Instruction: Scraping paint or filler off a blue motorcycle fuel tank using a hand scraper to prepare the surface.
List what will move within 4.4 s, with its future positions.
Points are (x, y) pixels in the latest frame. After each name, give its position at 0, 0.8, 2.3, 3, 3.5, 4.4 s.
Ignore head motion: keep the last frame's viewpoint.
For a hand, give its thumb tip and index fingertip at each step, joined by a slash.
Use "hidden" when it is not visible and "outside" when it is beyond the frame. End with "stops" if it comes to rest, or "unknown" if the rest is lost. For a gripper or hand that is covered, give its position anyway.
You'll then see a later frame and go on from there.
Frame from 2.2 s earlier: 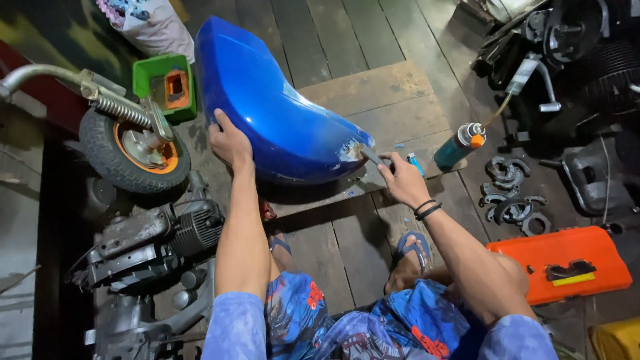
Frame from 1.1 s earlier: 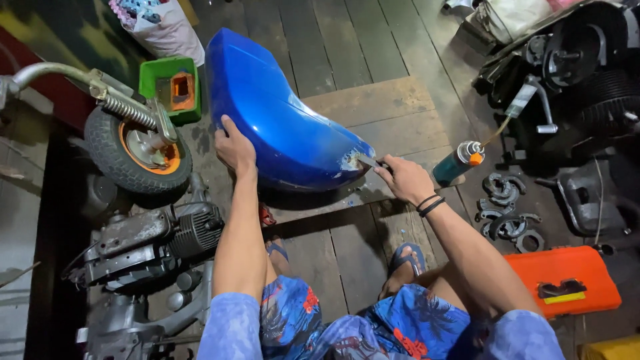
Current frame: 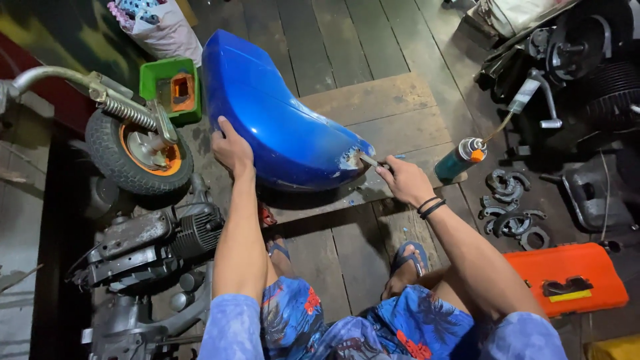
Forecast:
blue motorcycle fuel tank: (272, 123) (275, 119) (281, 117) (284, 114) (281, 120) (281, 119)
flat metal hand scraper: (372, 162) (372, 154) (450, 77) (397, 148) (397, 161) (380, 176)
left hand: (219, 119)/(228, 129) (227, 115)/(240, 132) (233, 109)/(245, 127) (233, 106)/(244, 122) (237, 116)/(245, 126) (234, 113)/(243, 136)
right hand: (382, 168)/(386, 169) (378, 160)/(383, 162) (451, 93)/(450, 85) (398, 158)/(403, 146) (400, 171)/(410, 163) (389, 178)/(403, 184)

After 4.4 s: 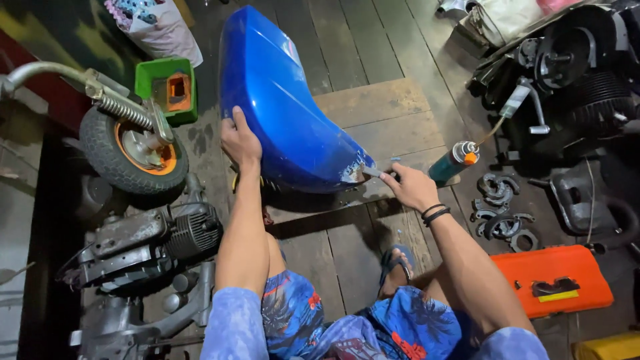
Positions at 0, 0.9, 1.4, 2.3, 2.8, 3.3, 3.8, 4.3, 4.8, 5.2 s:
right hand: (383, 175)/(397, 181) (382, 171)/(389, 172) (378, 170)/(384, 171) (378, 171)/(383, 168) (378, 171)/(388, 173) (384, 175)/(396, 179) (387, 180)/(398, 182) (386, 171)/(398, 176) (387, 176)/(396, 182) (384, 172)/(392, 181)

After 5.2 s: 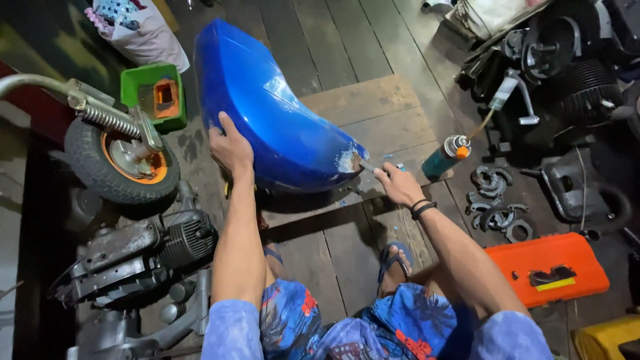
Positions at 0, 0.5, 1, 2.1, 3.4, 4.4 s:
flat metal hand scraper: (370, 167) (371, 162) (382, 156) (386, 159) (379, 174) (376, 171)
right hand: (375, 170)/(383, 179) (373, 164)/(381, 176) (389, 165)/(392, 159) (390, 171)/(395, 158) (382, 182)/(384, 172) (383, 179)/(384, 169)

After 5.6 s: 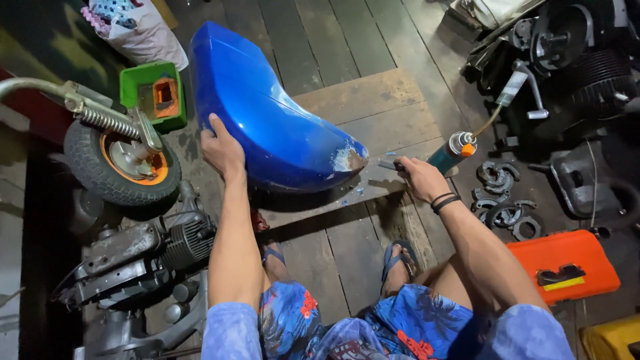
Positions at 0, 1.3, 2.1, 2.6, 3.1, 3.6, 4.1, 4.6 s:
flat metal hand scraper: (390, 166) (364, 165) (363, 160) (356, 154) (377, 146) (376, 157) (357, 147) (357, 142)
left hand: (207, 115)/(217, 138) (210, 115)/(219, 139) (211, 114)/(220, 136) (211, 113)/(220, 137) (213, 114)/(222, 137) stops
right hand: (400, 171)/(399, 163) (371, 173)/(369, 166) (375, 167)/(371, 157) (365, 162)/(361, 150) (383, 153)/(382, 145) (385, 166)/(382, 155) (370, 159)/(362, 146) (368, 152)/(365, 138)

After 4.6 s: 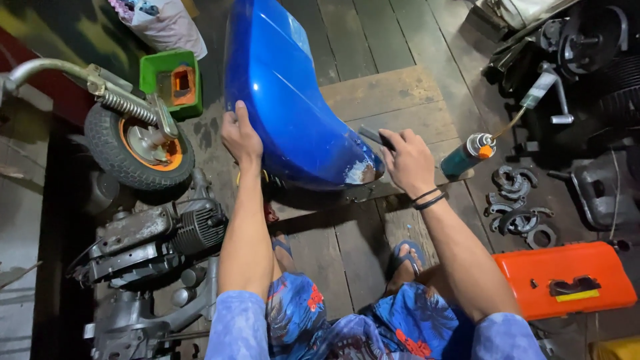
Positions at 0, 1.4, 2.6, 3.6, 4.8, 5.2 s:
blue motorcycle fuel tank: (284, 102) (284, 100) (293, 104) (294, 103) (302, 101) (304, 99)
flat metal hand scraper: (374, 136) (383, 155) (373, 154) (378, 158) (377, 155) (377, 151)
left hand: (236, 99)/(243, 125) (235, 96)/(240, 123) (249, 96)/(251, 120) (255, 93)/(257, 117) (265, 95)/(267, 120) (271, 93)/(270, 118)
right hand: (384, 147)/(382, 132) (399, 167)/(390, 160) (377, 161)/(377, 150) (389, 166)/(389, 161) (384, 169)/(382, 154) (387, 168)/(381, 153)

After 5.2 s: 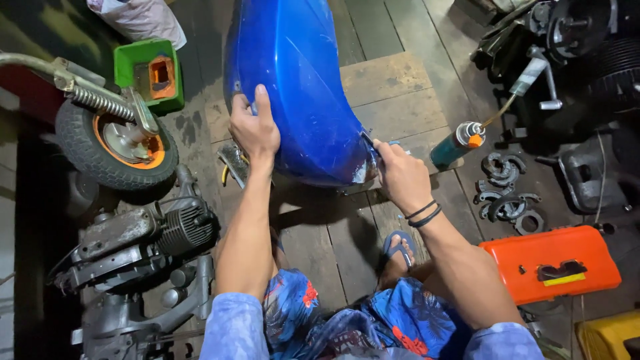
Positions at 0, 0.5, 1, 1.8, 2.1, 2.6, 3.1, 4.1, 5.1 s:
flat metal hand scraper: (371, 143) (383, 139) (382, 154) (381, 155) (380, 153) (373, 143) (371, 136) (379, 130) (380, 116)
left hand: (260, 84)/(260, 110) (260, 88)/(255, 112) (243, 83)/(246, 111) (248, 79)/(250, 109) (249, 78)/(252, 108) (250, 79)/(252, 107) (259, 80)/(261, 105) (268, 79)/(265, 103) (267, 77)/(264, 106)
right hand: (382, 160)/(375, 145) (391, 153)/(389, 138) (390, 164)/(388, 151) (388, 163)/(387, 153) (386, 162)/(384, 150) (379, 150)/(377, 139) (374, 142)/(373, 129) (397, 135)/(399, 135) (400, 112)/(407, 116)

